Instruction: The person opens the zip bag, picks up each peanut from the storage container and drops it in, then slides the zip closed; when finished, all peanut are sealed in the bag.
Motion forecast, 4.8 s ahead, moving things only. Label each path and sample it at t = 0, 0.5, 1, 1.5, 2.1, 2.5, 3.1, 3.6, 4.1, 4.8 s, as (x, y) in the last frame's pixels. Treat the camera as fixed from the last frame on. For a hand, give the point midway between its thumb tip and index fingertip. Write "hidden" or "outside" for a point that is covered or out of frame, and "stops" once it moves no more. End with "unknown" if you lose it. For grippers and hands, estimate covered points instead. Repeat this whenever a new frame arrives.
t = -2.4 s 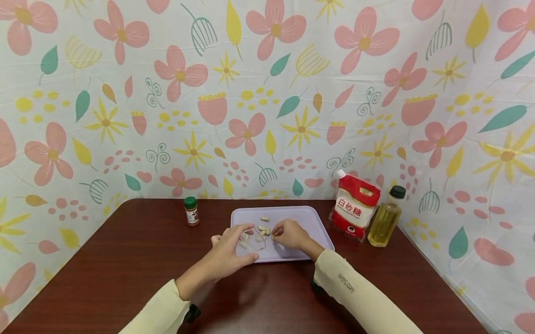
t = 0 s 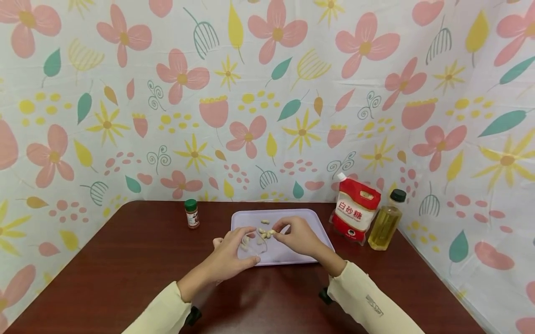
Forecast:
clear zip bag: (251, 244) (250, 246) (248, 246) (250, 247) (250, 247) (250, 246) (246, 246) (241, 244) stops
peanut in shell: (273, 232) (266, 236) (259, 240) (259, 243) (256, 241) hidden hidden hidden hidden hidden
left hand: (267, 244) (266, 245) (265, 244) (268, 244) (268, 245) (268, 245) (262, 245) (258, 242) stops
right hand: (281, 234) (277, 238) (270, 242) (269, 244) (268, 243) (268, 243) (270, 237) (270, 234) (268, 236) (268, 241)

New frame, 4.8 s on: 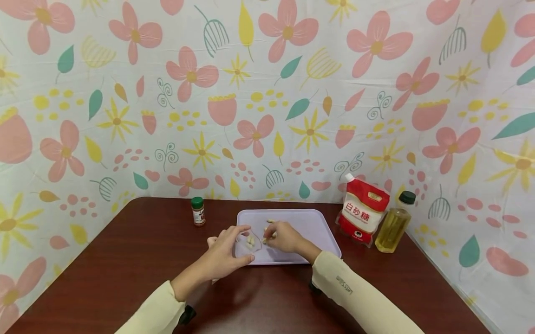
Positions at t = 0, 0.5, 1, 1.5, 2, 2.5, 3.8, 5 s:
peanut in shell: hidden (267, 240) (266, 241) (266, 236) (267, 227) (264, 228) hidden hidden
right hand: (273, 241) (274, 242) (274, 243) (274, 237) (275, 228) stops

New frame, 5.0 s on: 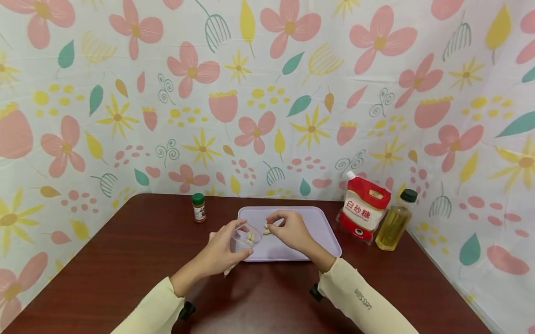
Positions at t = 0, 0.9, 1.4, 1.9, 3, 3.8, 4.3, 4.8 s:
peanut in shell: hidden hidden hidden hidden (251, 245) (258, 236) (265, 229) (261, 227)
right hand: (275, 224) (271, 228) (267, 234) (264, 237) (261, 246) (268, 239) (272, 230) (269, 228)

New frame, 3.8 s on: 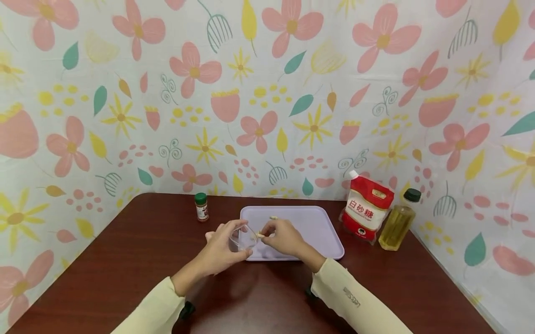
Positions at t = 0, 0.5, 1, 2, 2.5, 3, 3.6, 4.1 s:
right hand: (270, 238) (274, 229) (271, 228) (266, 228) (269, 227) (269, 232) (266, 238) (267, 236)

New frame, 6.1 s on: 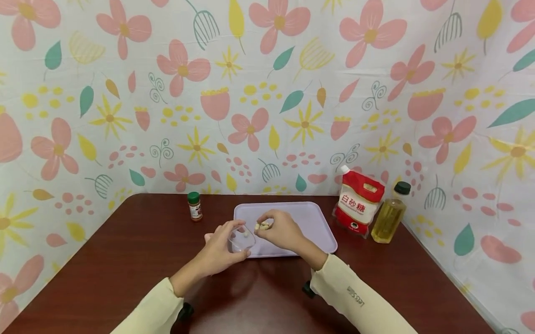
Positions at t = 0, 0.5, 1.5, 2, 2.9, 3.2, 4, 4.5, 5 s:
clear zip bag: (241, 238) (241, 238) (239, 239) (237, 238) (233, 236) stops
left hand: (256, 238) (257, 237) (255, 238) (253, 236) stops
right hand: (264, 229) (256, 227) (254, 227) (255, 222) (257, 228) (256, 229) (253, 234) stops

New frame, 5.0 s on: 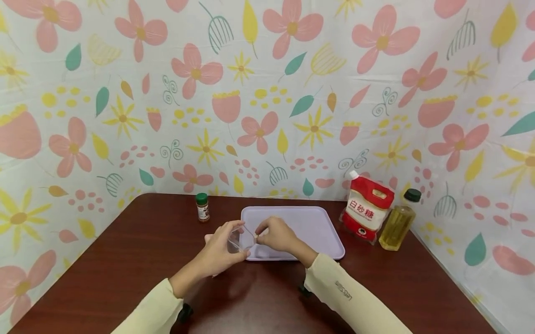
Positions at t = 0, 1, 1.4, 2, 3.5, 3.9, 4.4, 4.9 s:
right hand: (263, 238) (265, 232) (257, 234) (262, 229) (274, 233) stops

